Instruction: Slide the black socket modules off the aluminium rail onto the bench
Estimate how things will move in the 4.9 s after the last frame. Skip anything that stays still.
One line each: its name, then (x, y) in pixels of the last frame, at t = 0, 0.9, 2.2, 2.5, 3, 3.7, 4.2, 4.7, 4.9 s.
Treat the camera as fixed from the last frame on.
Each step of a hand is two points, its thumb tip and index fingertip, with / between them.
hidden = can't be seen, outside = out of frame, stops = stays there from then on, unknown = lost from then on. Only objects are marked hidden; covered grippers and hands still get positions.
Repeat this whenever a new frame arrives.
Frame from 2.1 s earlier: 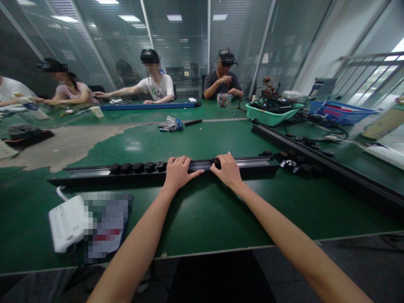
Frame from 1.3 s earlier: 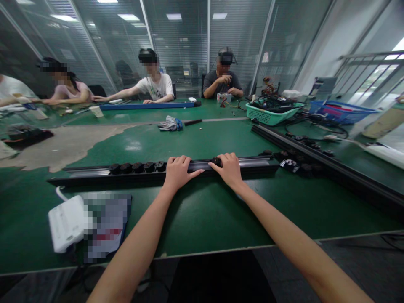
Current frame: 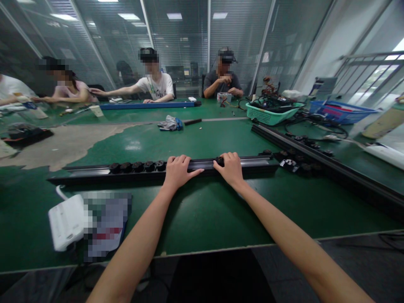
black socket module: (220, 161) (222, 161) (224, 160) (224, 160) (224, 160) (224, 160) (227, 160) stops
right hand: (215, 161)/(219, 160) (219, 161)/(221, 161) (221, 160)/(225, 161) (221, 160)/(225, 160) (221, 160)/(225, 160) (222, 160)/(225, 161) (226, 160)/(229, 160) stops

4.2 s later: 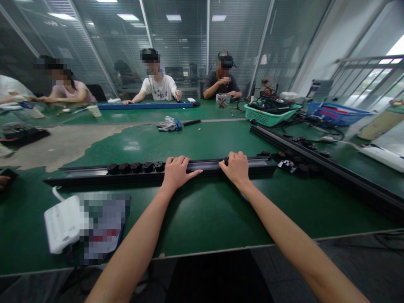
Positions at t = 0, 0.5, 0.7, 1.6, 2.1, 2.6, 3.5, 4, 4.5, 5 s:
black socket module: (226, 161) (227, 161) (229, 160) (232, 161) (235, 160) (239, 160) (240, 161) (240, 161) (244, 160) (253, 159)
black socket module: (136, 167) (136, 167) (136, 167) (136, 167) (136, 167) (136, 167) (136, 167) (136, 167) (136, 167) (146, 167)
black socket module: (124, 167) (124, 167) (124, 167) (124, 167) (124, 167) (124, 167) (124, 167) (124, 167) (124, 167) (135, 167)
black socket module: (112, 168) (112, 168) (112, 168) (112, 168) (112, 168) (112, 168) (112, 168) (112, 168) (112, 168) (123, 168)
left hand: (201, 171)/(191, 164) (201, 171)/(191, 164) (201, 171)/(191, 164) (200, 170)/(190, 163) (200, 170)/(190, 163) (200, 170)/(191, 163) (199, 170)/(191, 162) (200, 170)/(191, 162) (200, 169)/(192, 159) (139, 151)/(132, 156)
right hand: (224, 161)/(228, 161) (225, 161)/(228, 159) (223, 162)/(228, 159) (227, 160)/(230, 159) (230, 160)/(233, 159) (234, 160)/(237, 159) (234, 160)/(240, 159) (234, 160)/(240, 160) (239, 159)/(244, 160) (247, 159)/(253, 160)

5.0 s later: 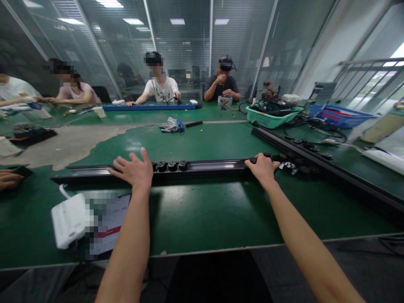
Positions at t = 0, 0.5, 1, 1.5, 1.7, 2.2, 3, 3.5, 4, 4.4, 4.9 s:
black socket module: (254, 161) (260, 159) (261, 159) (261, 159) (261, 159) (262, 159) (272, 159) (288, 159) (289, 157) (272, 151) (255, 148)
black socket module: (183, 166) (183, 166) (208, 164) (245, 162) stops
black socket module: (172, 167) (172, 167) (198, 165) (234, 163) stops
black socket module: (162, 167) (162, 167) (187, 165) (224, 163) stops
black socket module: (150, 167) (150, 167) (176, 165) (214, 163) stops
black socket module: (148, 167) (157, 167) (165, 166) (204, 164) stops
black socket module: (138, 167) (148, 167) (156, 167) (193, 165) (195, 164) stops
black socket module: (127, 168) (136, 168) (145, 168) (183, 165) (185, 165) hidden hidden hidden hidden hidden hidden
left hand: (143, 151)/(136, 156) (128, 156)/(121, 164) (145, 152)/(139, 160) (183, 158)/(180, 163) (183, 159)/(182, 163) (193, 163)/(194, 162) stops
right hand: (248, 160)/(254, 161) (254, 160)/(261, 160) (255, 159)/(262, 160) (255, 159)/(262, 161) (255, 159)/(262, 160) (256, 159)/(263, 160) (265, 159)/(274, 160) (283, 160)/(291, 159) (286, 158)/(291, 156) (278, 157)/(278, 150) (241, 157)/(238, 158)

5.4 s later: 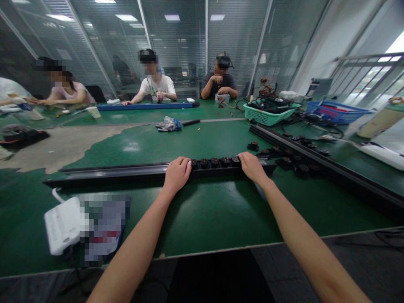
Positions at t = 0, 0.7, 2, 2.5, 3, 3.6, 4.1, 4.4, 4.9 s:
black socket module: (245, 161) (246, 160) (251, 160) (256, 159) (258, 158) (260, 157) stops
right hand: (239, 156)/(236, 160) (241, 157)/(237, 159) (247, 156)/(243, 158) (251, 155)/(247, 158) (256, 155)/(252, 157) (257, 157)/(264, 154) stops

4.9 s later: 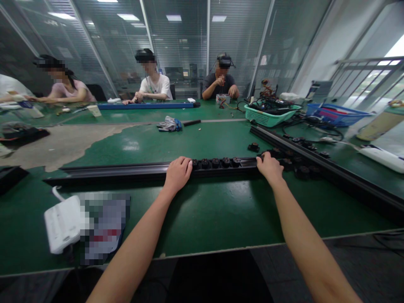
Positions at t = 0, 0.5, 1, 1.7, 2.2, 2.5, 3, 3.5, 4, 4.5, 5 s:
black socket module: (262, 157) (264, 157) (270, 157) (280, 157) (305, 172) (319, 181) (318, 182) stops
right hand: (259, 157)/(263, 157) (261, 158)/(265, 157) (266, 157)/(271, 156) (276, 157)/(281, 157) unknown

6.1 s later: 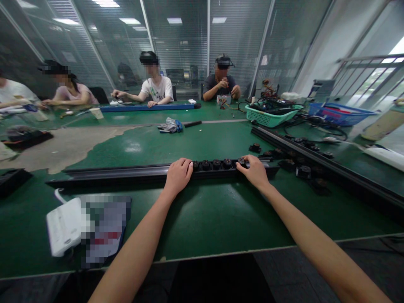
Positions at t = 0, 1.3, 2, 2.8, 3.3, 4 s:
black socket module: (242, 162) (248, 162) (251, 162) (252, 162) (254, 161) (258, 161)
right hand: (237, 163)/(241, 163) (243, 163)/(247, 162) (247, 162)/(250, 163) (247, 162)/(252, 162) (248, 162)/(254, 163) (253, 161)/(258, 162)

